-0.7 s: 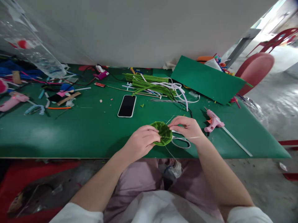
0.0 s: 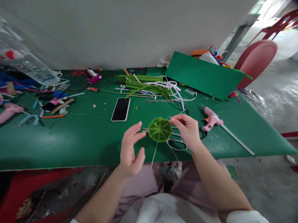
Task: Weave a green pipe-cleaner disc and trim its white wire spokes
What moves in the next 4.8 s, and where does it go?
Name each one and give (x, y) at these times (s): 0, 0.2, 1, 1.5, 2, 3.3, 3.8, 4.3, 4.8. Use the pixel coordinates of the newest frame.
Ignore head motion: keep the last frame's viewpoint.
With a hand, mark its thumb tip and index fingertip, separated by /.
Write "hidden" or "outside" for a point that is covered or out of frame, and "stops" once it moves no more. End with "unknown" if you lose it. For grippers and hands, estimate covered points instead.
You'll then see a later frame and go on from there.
green woven pipe-cleaner disc: (160, 129) (157, 133) (133, 130) (128, 123) (133, 134) (138, 141) (138, 141) (138, 141) (142, 134)
large silver scissors: (171, 139) (171, 139) (169, 136) (168, 163) (156, 157) (157, 158) (158, 158) (158, 158) (163, 150)
left hand: (146, 143)/(147, 130) (152, 134)/(152, 125) (133, 128)/(132, 121) (131, 126)/(128, 119) (132, 136)/(123, 124) (138, 146)/(136, 127) (137, 146)/(136, 127) (137, 146)/(138, 127) (143, 140)/(141, 122)
right hand: (172, 120)/(172, 120) (168, 124)/(168, 123) (181, 141)/(179, 137) (158, 187)/(162, 164) (148, 181)/(152, 166) (157, 174)/(153, 169) (156, 174)/(153, 169) (151, 166)/(154, 170) (156, 155)/(164, 167)

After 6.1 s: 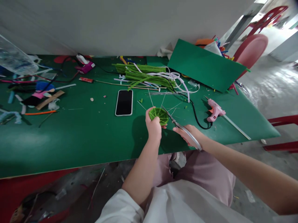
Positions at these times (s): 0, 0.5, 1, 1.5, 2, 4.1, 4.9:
left hand: (159, 120)/(155, 109) (158, 121)/(155, 109) (159, 121)/(155, 110) (160, 121)/(156, 109) (159, 121)/(155, 109) (160, 125)/(163, 110) (158, 125)/(161, 110)
right hand: (173, 128)/(184, 137) (173, 128)/(183, 135) (173, 128)/(183, 136) (175, 127)/(178, 135) (174, 128)/(183, 138) unknown

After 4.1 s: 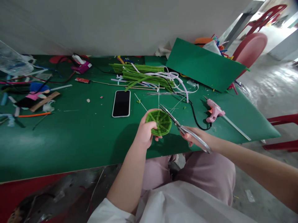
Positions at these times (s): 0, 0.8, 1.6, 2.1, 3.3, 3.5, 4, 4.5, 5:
green woven pipe-cleaner disc: (159, 123) (158, 123) (156, 118) (150, 117) (153, 125) (156, 127) (159, 126) stops
large silver scissors: hidden (180, 128) (179, 125) (177, 127) (179, 139) (180, 140) (181, 139) (181, 140) (179, 137)
left hand: (157, 127)/(161, 112) (156, 127)/(158, 111) (152, 115)/(155, 116) (155, 118)/(150, 112) (154, 126)/(150, 114) (157, 128)/(154, 116) (158, 128)/(157, 115) stops

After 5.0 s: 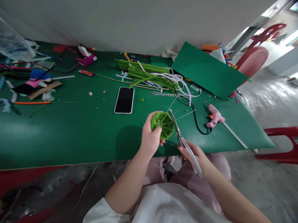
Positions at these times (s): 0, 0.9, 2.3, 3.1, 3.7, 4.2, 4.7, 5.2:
green woven pipe-cleaner disc: (162, 125) (161, 125) (162, 125) (161, 124) (160, 123) (159, 122) (156, 124) (166, 132)
large silver scissors: (181, 139) hidden (181, 138) (179, 137) (179, 138) (178, 137) (187, 129) (208, 121)
left hand: (160, 128)/(161, 114) (159, 128)/(159, 113) (160, 127)/(161, 114) (159, 127)/(160, 113) (159, 126)/(158, 113) (158, 126)/(157, 113) (157, 125)/(152, 112) (168, 133)/(167, 120)

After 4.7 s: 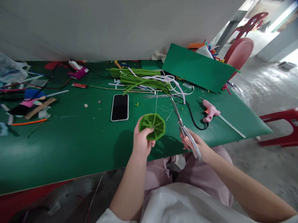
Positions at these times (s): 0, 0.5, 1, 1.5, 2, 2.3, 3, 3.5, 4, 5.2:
green woven pipe-cleaner disc: (152, 126) (162, 133) (164, 134) (162, 132) (154, 130) (152, 132) (155, 134) stops
large silver scissors: (183, 128) (201, 117) (195, 119) (192, 129) (196, 151) (188, 150) (179, 149) (178, 148) (178, 147) (177, 140)
left hand: (153, 128)/(147, 115) (164, 134)/(162, 121) (166, 137)/(162, 120) (161, 131)/(160, 127) (154, 129)/(154, 128) (152, 133)/(148, 123) (153, 139)/(151, 124) (153, 138)/(151, 123) (153, 138)/(151, 123) (159, 139)/(156, 119)
right hand: (181, 138)/(183, 140) (177, 128)/(187, 129) (175, 129)/(184, 131) (179, 139)/(183, 141) (195, 162)/(191, 160) (188, 163)/(184, 158) (186, 164)/(174, 155) (184, 164)/(173, 154) (185, 163)/(173, 154) (174, 145)/(184, 154)

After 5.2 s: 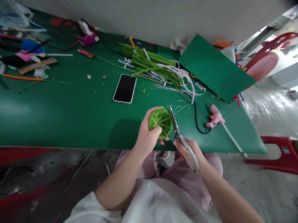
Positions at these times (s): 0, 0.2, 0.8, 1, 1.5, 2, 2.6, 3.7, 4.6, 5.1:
green woven pipe-cleaner disc: (160, 123) (159, 122) (161, 124) (161, 123) (161, 117) (157, 113) (165, 101) (178, 113) (169, 106) (174, 111)
large silver scissors: (179, 136) (180, 135) (182, 133) (182, 132) (182, 128) (188, 114) stops
left hand: (162, 130)/(162, 109) (161, 129)/(162, 108) (162, 132)/(165, 110) (162, 131)/(165, 109) (163, 124)/(165, 105) (157, 118)/(156, 102) (167, 98)/(165, 90) (180, 122)/(180, 99) (163, 91)/(181, 104) (168, 96)/(182, 110)
right hand: (173, 141)/(181, 152) (175, 140)/(182, 151) (187, 147)/(178, 146) (181, 142)/(181, 147) (175, 132)/(184, 142) (182, 122)/(185, 128) (182, 109)/(179, 106) (183, 104)/(183, 108) (192, 104)/(185, 106) (180, 109)/(179, 105)

